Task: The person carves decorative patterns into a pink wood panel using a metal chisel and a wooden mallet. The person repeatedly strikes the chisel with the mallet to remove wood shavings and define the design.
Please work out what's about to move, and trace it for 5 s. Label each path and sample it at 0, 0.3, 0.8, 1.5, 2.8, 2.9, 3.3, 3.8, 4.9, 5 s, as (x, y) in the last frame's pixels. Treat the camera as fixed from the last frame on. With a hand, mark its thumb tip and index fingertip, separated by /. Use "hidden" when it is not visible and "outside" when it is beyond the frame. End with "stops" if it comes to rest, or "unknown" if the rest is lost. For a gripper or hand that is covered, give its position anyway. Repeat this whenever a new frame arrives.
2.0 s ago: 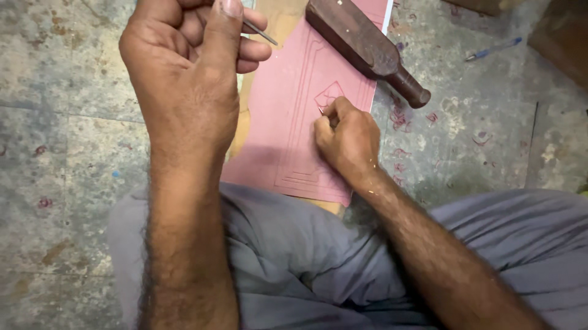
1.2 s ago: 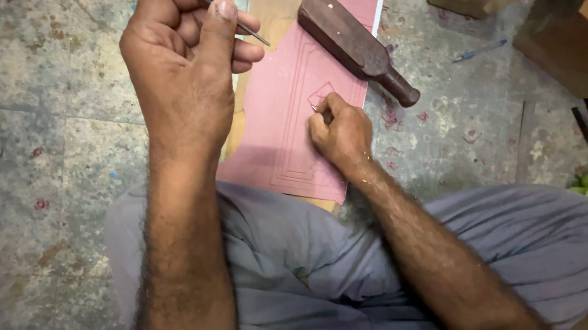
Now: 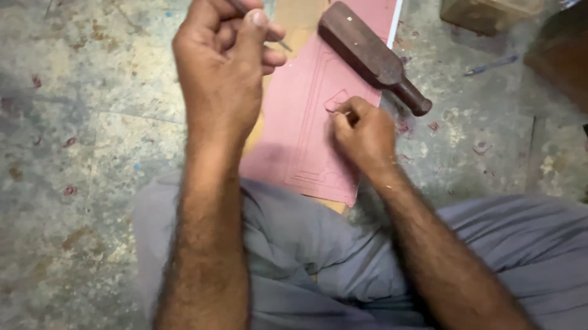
dark wooden mallet: (372, 57) (372, 57) (372, 57) (372, 57) (372, 57) (372, 57) (372, 57) (372, 57) (519, 65) (507, 80)
thin dark metal chisel: (259, 22) (269, 24) (264, 29) (272, 29) (256, 19) (263, 20) (260, 20) (310, 82) (316, 133) hidden
thin silver metal chisel: (342, 112) (336, 99) (339, 105) (332, 105) (332, 107) (332, 106) (345, 117) (328, 180) stops
left hand: (260, 6)/(258, 7) (259, 1)/(267, 15) (248, 4)/(263, 19) (256, 2)/(272, 13) outside outside/(264, 2) (268, 16)/(271, 17) (311, 79)/(309, 85) (315, 135)/(314, 131) (313, 145)/(318, 137)
right hand: (337, 114)/(341, 110) (339, 95)/(336, 96) (339, 101)/(336, 101) (331, 100)/(335, 99) (328, 101)/(335, 103) (327, 101)/(334, 102) (341, 118)/(342, 109) (363, 123)/(371, 108) (492, 87)/(505, 71) (490, 124)/(525, 79)

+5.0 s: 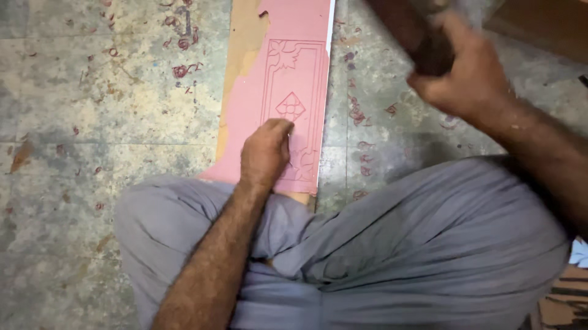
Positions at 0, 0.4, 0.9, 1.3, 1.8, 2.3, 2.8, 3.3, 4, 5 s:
dark wooden mallet: (418, 35) (371, 139) (364, 152) (358, 153) (357, 148) (355, 142) (359, 133) (360, 113) (317, 68) (320, 79)
thin dark metal chisel: hidden hidden hidden hidden (294, 131) (296, 127) (295, 119) (266, 112) stops
left hand: (286, 131)/(289, 124) (294, 148)/(298, 138) (295, 149)/(300, 137) (293, 150)/(299, 136) (293, 142)/(297, 133) (294, 143)/(297, 132) (291, 123)/(291, 118) (267, 112)/(266, 106) stops
right hand: (405, 76)/(420, 29) (403, 138)/(387, 116) (395, 145)/(376, 125) (387, 145)/(371, 123) (385, 139)/(373, 118) (384, 132)/(376, 113) (389, 126)/(380, 106) (388, 112)/(384, 95) (322, 92)/(319, 39) (312, 93)/(297, 50)

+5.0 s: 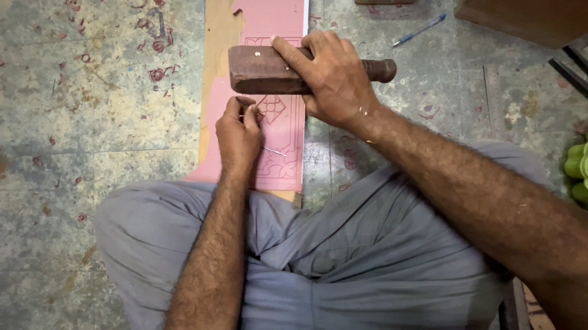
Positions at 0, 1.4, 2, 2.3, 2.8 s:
dark wooden mallet: (305, 71) (313, 82) (304, 54) stops
thin dark metal chisel: (250, 111) (255, 103) (267, 102) (288, 123) (287, 119)
left hand: (252, 106)/(252, 106) (247, 105)/(246, 107) (263, 94)/(269, 100) (281, 128)/(282, 127) (252, 94)/(242, 77)
right hand: (297, 87)/(277, 41) (303, 88)/(284, 56) (288, 55)/(285, 35) (291, 118)/(291, 114) (289, 120)/(291, 116)

